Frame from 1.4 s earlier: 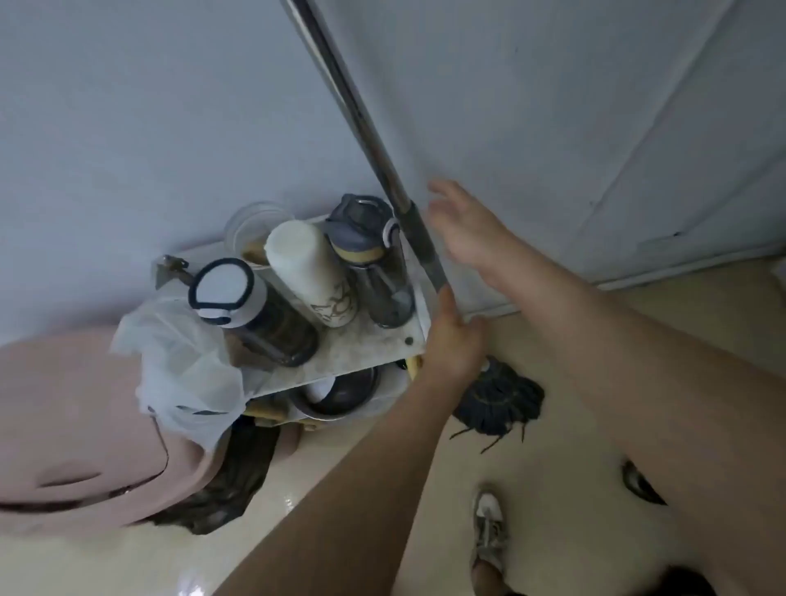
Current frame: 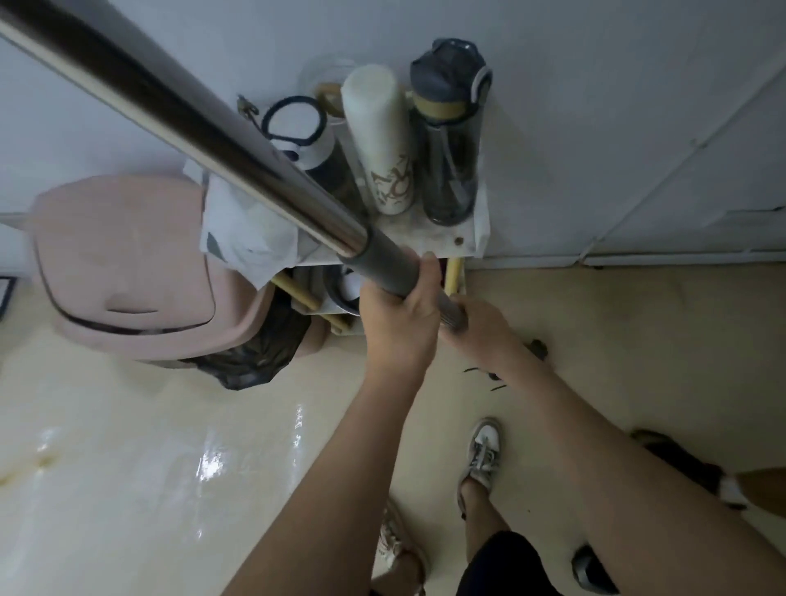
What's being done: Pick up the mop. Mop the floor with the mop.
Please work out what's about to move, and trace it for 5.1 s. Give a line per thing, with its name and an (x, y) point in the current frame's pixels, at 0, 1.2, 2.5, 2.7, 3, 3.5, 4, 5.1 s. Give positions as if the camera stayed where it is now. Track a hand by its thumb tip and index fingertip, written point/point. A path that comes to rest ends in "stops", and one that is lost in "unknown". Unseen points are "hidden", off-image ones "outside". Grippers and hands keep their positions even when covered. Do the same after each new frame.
gray string mop with metal handle: (452, 317) outside outside outside outside outside outside outside
left hand: (429, 262)/(426, 285) outside outside outside outside outside outside outside
right hand: (440, 328)/(440, 326) outside outside outside outside outside outside outside

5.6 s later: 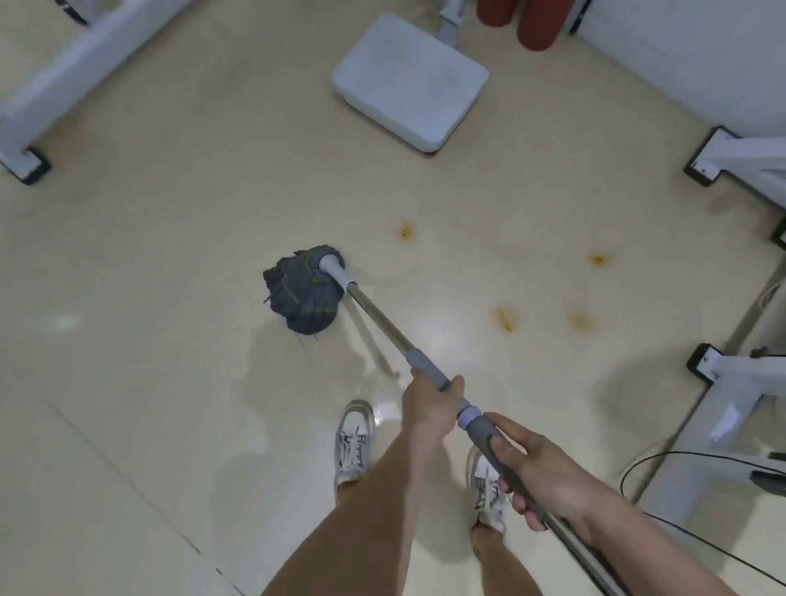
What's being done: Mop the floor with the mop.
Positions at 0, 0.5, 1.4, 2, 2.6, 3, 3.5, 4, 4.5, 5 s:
gray string mop with metal handle: (421, 364) (360, 293) (450, 309) (590, 279) (535, 180) (587, 236) (620, 226) (741, 311) (531, 218) (535, 235)
left hand: (455, 373)/(437, 384) (377, 309)/(355, 292) (465, 331)/(446, 319) (600, 311)/(577, 296) (536, 202)/(520, 201) (592, 269)/(574, 258) (628, 240)/(605, 232) (750, 339)/(723, 318) (533, 239)/(523, 232) (540, 266)/(521, 247)
right hand: (491, 438)/(471, 418) (366, 345)/(367, 337) (472, 352)/(459, 352) (609, 316)/(591, 317) (534, 203)/(524, 206) (590, 260)/(574, 265) (628, 246)/(615, 239) (754, 343)/(739, 334) (536, 242)/(522, 233) (544, 269)/(527, 269)

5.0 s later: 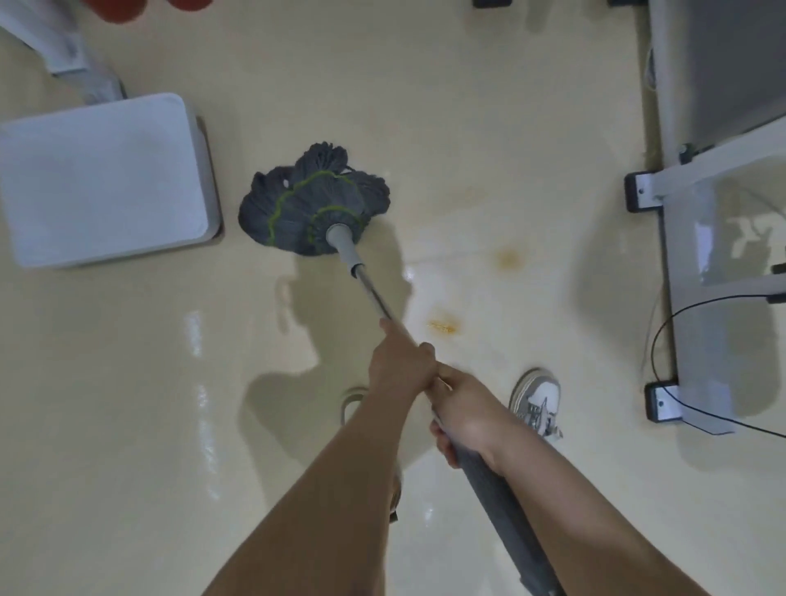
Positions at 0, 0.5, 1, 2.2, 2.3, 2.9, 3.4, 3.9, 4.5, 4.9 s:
gray string mop with metal handle: (387, 315) (694, 338) (524, 418) (291, 562) (278, 585) (583, 512) outside outside outside outside
left hand: (422, 344)/(386, 321) (726, 370)/(659, 335) (542, 444)/(522, 430) (330, 564)/(315, 555) (310, 574)/(304, 577) (615, 517)/(558, 493) outside/(553, 586) outside outside outside
right hand: (429, 372)/(411, 377) (752, 405)/(728, 406) (575, 483)/(547, 463) outside outside (665, 592)/(629, 565) outside outside outside outside

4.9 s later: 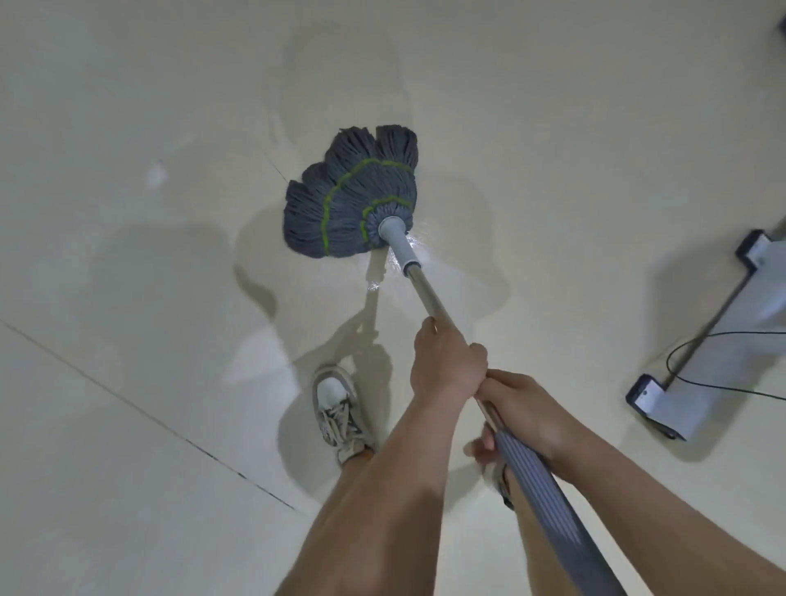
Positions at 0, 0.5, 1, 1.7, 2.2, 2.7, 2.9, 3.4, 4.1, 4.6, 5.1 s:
gray string mop with metal handle: (436, 312) (565, 368) (649, 395) (614, 384) (730, 442) (520, 476) (511, 500) (745, 537) (676, 541) (717, 593) outside
left hand: (470, 340)/(438, 309) (593, 398)/(566, 388) (671, 413)/(632, 403) (624, 404)/(588, 381) (735, 471)/(694, 427) (533, 492)/(508, 479) (527, 512)/(498, 496) (760, 556)/(711, 517) (693, 559)/(659, 540) outside/(686, 575) outside
right hand: (472, 386)/(457, 397) (614, 441)/(592, 405) (693, 464)/(678, 454) (667, 445)/(642, 435) (771, 512)/(749, 499) (568, 554)/(539, 516) (561, 565)/(538, 553) outside/(768, 589) outside/(691, 583) outside outside

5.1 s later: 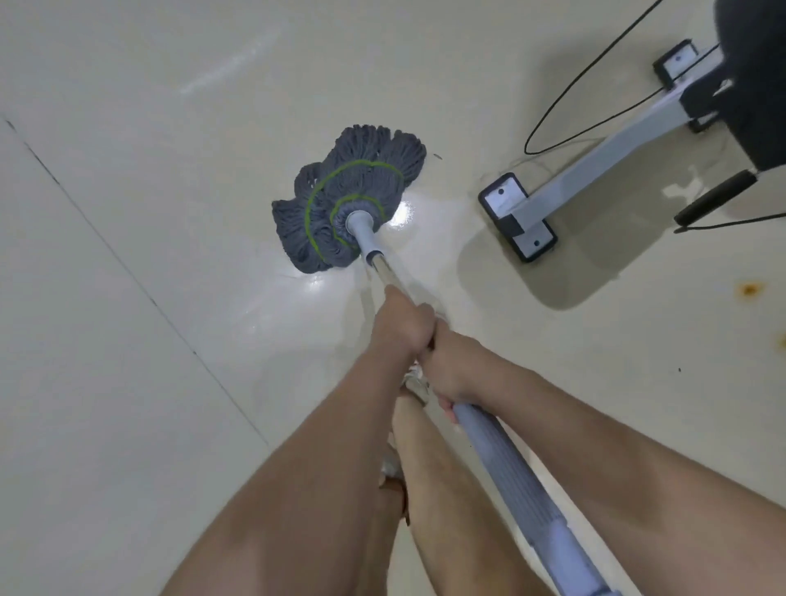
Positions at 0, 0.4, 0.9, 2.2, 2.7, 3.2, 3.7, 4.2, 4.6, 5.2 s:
gray string mop with metal handle: (393, 284) (415, 335) (674, 404) (591, 520) (673, 559) (495, 480) (459, 410) (404, 482) (471, 582) (752, 430)
left hand: (421, 308)/(406, 303) (446, 353)/(415, 339) (717, 432)/(660, 410) (606, 513)/(613, 520) (716, 561)/(668, 545) (526, 469)/(497, 461) (509, 411)/(452, 397) (439, 479)/(402, 467) (506, 562)/(471, 553) (768, 435)/(714, 429)
right hand: (424, 349)/(419, 339) (472, 400)/(456, 393) (756, 465)/(731, 475) (674, 570)/(641, 533) outside/(758, 593) (582, 509)/(573, 515) (549, 465)/(522, 452) (485, 537)/(463, 510) outside/(540, 588) outside

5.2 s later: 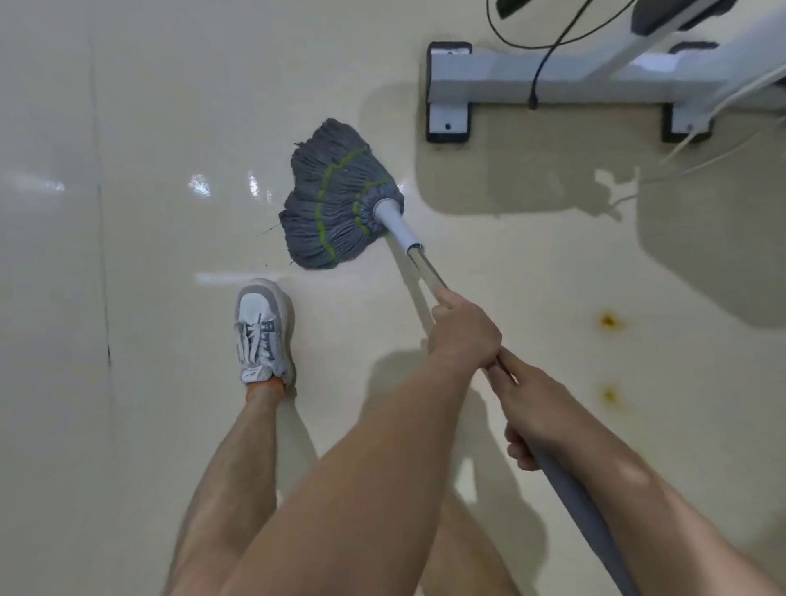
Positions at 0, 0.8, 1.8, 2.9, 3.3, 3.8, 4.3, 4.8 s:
gray string mop with metal handle: (438, 288) (186, 353) (531, 371) (751, 359) outside (662, 355) (747, 457) (733, 478)
left hand: (459, 321)/(431, 310) (228, 369)/(213, 353) (574, 395)/(513, 358) (750, 392)/(702, 366) outside/(785, 336) (648, 381)/(615, 363) (744, 481)/(690, 433) (744, 527)/(712, 487)
right hand: (493, 356)/(473, 358) (220, 431)/(227, 402) (611, 452)/(585, 447) outside/(771, 430) outside (725, 440)/(689, 408) outside (775, 586)/(739, 558)

